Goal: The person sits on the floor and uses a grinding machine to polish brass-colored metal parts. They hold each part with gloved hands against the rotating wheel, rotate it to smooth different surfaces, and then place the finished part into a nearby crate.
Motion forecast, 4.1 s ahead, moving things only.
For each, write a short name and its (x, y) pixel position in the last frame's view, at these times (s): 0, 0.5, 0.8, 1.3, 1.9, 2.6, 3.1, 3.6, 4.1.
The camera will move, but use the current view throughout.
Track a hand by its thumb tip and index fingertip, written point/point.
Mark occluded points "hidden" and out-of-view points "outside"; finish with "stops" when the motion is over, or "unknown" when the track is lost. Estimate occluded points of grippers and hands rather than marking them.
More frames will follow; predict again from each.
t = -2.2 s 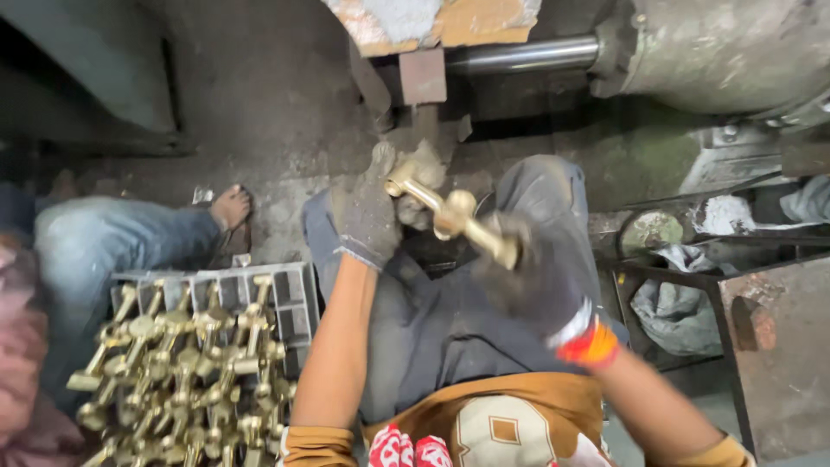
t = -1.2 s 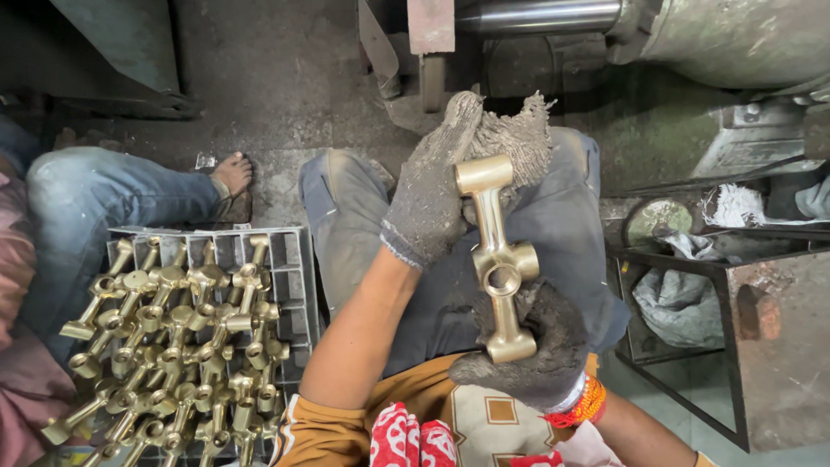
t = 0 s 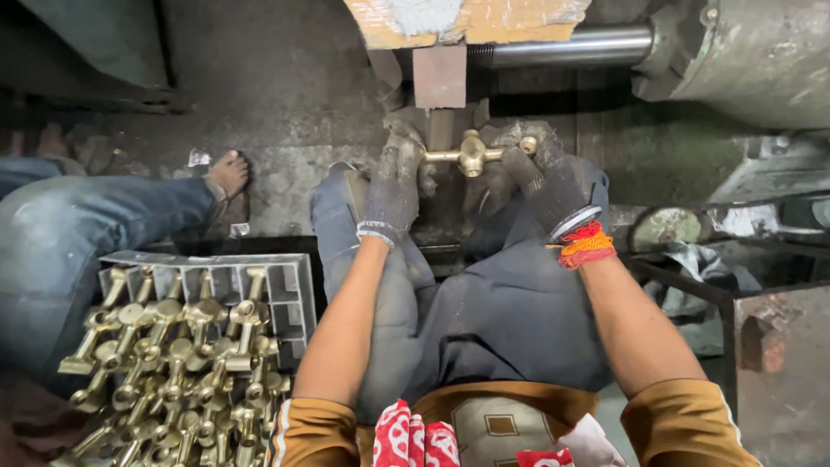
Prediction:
brass faucet body: (472, 154) (467, 155) (471, 153) (465, 154) (473, 154) (473, 157) (469, 157) (470, 260) (513, 377)
frayed gray knit rag: (412, 145) (406, 151) (410, 147) (413, 170) (422, 184) (423, 191) (418, 193) (421, 173) (535, 245)
dirty gray-brown rag: (506, 162) (501, 168) (506, 166) (500, 165) (506, 171) (509, 182) (504, 182) (513, 326) (532, 429)
left hand: (409, 170)/(416, 146) (412, 166)/(401, 140) (416, 155)/(409, 125) (400, 151)/(407, 152) (393, 140)/(393, 143) (401, 149)/(411, 155) (396, 172)/(395, 143) (377, 169)/(391, 179) (495, 280)/(486, 222)
right hand: (510, 155)/(511, 142) (506, 153)/(506, 147) (509, 148)/(505, 139) (505, 140)/(500, 136) (510, 168)/(510, 165) (525, 163)/(514, 139) (522, 147)/(520, 139) (489, 329)/(517, 298) outside/(507, 435)

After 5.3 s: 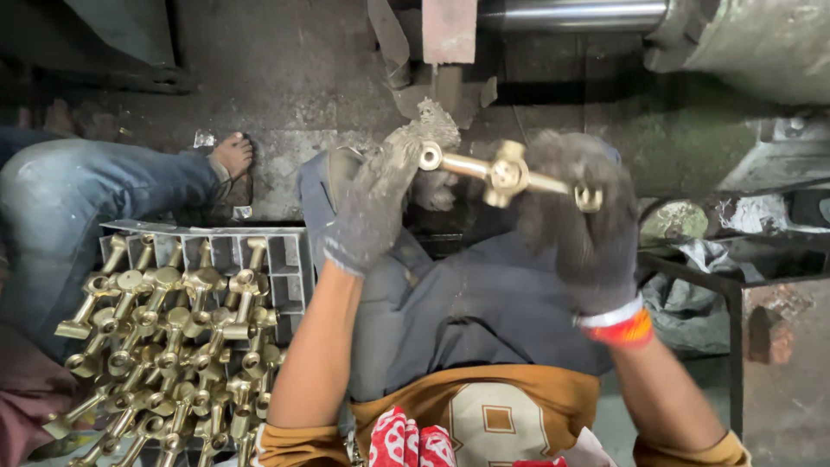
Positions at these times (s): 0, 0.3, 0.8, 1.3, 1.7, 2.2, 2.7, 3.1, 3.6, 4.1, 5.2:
brass faucet body: (507, 175) (473, 130) (477, 134) (477, 134) (477, 132) (471, 133) (468, 141) (473, 147) (468, 135) (474, 270) (505, 310)
frayed gray knit rag: (432, 145) (422, 158) (428, 150) (428, 158) (430, 157) (430, 161) (429, 170) (432, 173) (426, 164) (483, 152) (534, 182)
dirty gray-brown rag: (547, 195) (502, 149) (508, 150) (506, 154) (504, 157) (506, 148) (506, 163) (512, 176) (509, 153) (502, 318) (509, 360)
left hand: (399, 179)/(416, 147) (407, 127)/(424, 135) (414, 112)/(418, 114) (412, 157)/(406, 116) (408, 115)/(424, 143) (406, 113)/(427, 139) (397, 122)/(417, 147) (404, 135)/(415, 152) (404, 136)/(409, 140) (461, 176)/(448, 129) (476, 200)/(477, 143)
right hand: (556, 197)/(566, 179) (508, 131)/(511, 119) (514, 127)/(509, 124) (514, 129)/(505, 122) (518, 141)/(504, 126) (519, 144)/(510, 128) (532, 148)/(516, 126) (531, 152)/(523, 128) (511, 105)/(505, 132) (443, 353)/(476, 316) (460, 417)/(488, 378)

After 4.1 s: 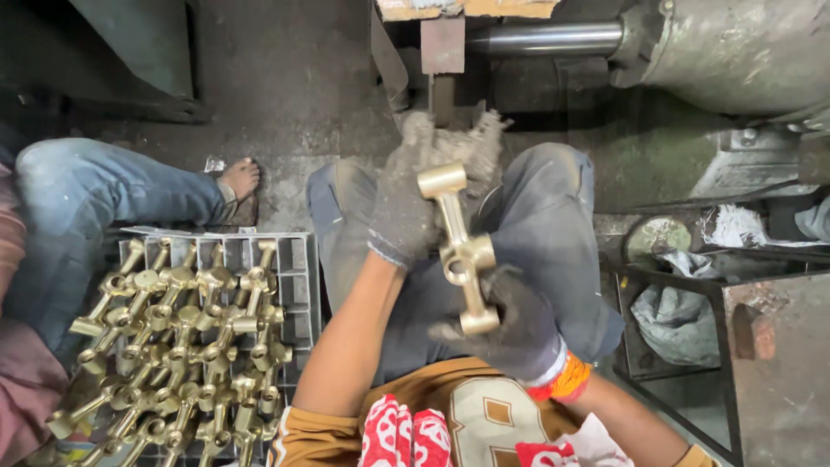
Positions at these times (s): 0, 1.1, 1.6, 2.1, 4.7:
brass faucet body: (463, 253) (493, 286) (426, 253) (108, 330) hidden
frayed gray knit rag: (467, 149) (512, 172) (349, 214) (498, 195) (483, 177)
dirty gray-brown rag: (490, 296) (499, 335) (484, 253) (523, 187) (491, 201)
left hand: (449, 169)/(436, 131) (462, 190)/(461, 140) (355, 220)/(375, 215) (6, 394)/(54, 367) outside
right hand: (436, 334)/(467, 295) (454, 394)/(479, 351) (484, 299)/(490, 251) (501, 193)/(505, 168) (486, 192)/(486, 169)

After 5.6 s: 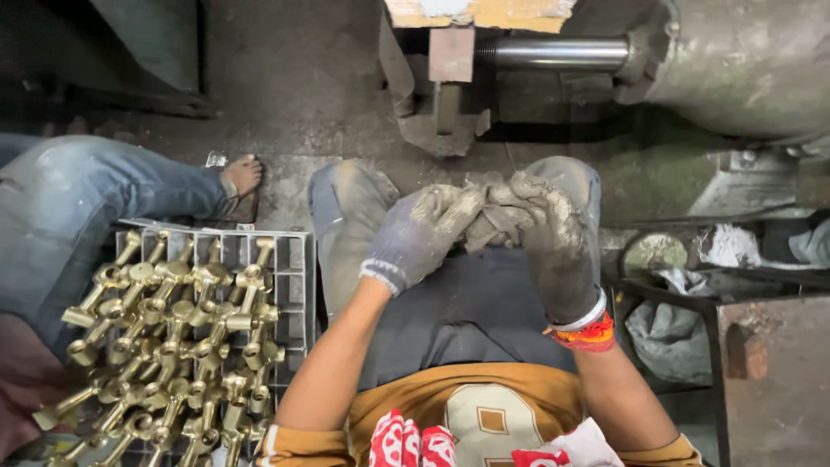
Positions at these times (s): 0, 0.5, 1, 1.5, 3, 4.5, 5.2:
frayed gray knit rag: (477, 214) (472, 218) (429, 167) (441, 191) (454, 202) (487, 213) (410, 217)
dirty gray-brown rag: (506, 218) (498, 232) (465, 214) (521, 198) (507, 207) hidden (471, 233)
left hand: (464, 209)/(484, 194) (471, 224)/(470, 232) (461, 187)/(452, 172) (469, 220)/(471, 199) (510, 244)/(478, 242) (489, 240)/(470, 228) (452, 238)/(437, 239)
right hand: (538, 224)/(523, 196) (513, 317)/(497, 213) (452, 301)/(472, 205) (560, 190)/(505, 160) (520, 257)/(484, 185) (439, 304)/(438, 250) (527, 233)/(453, 218)

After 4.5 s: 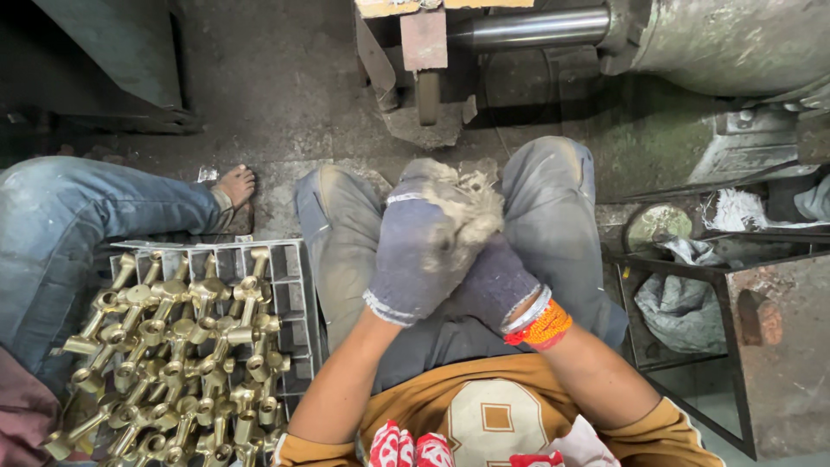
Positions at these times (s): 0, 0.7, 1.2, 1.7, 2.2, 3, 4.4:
frayed gray knit rag: (464, 201) (387, 212) (361, 180) (397, 206) (363, 181) (396, 217) (384, 190)
dirty gray-brown rag: hidden (453, 223) (458, 231) (469, 224) (483, 200) (491, 199) (466, 226)
left hand: (469, 228)/(449, 218) (432, 230)/(417, 233) (389, 198)/(376, 188) (442, 224)/(429, 213) (394, 203)/(376, 183) (426, 230)/(421, 223) (409, 220)/(396, 189)
right hand: (429, 298)/(423, 243) (509, 218)/(435, 209) (544, 212)/(436, 197) (540, 229)/(452, 205) (580, 197)/(476, 164) (604, 187)/(492, 149) (566, 232)/(458, 205)

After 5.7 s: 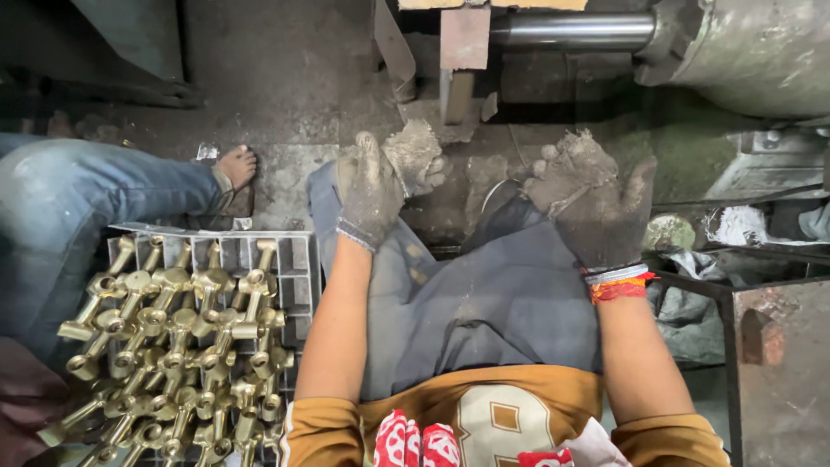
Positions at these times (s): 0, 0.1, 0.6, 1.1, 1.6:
dirty gray-brown rag: (573, 173) (572, 174) (521, 184) (467, 258) (444, 380)
left hand: (388, 164)/(376, 139) (387, 165)/(374, 133) (378, 154)/(378, 165) (385, 169)/(375, 150) (386, 158)/(381, 164)
right hand: (655, 160)/(578, 135) (657, 166)/(579, 137) (486, 217)/(524, 151) (458, 251)/(460, 199) (437, 278)/(439, 226)

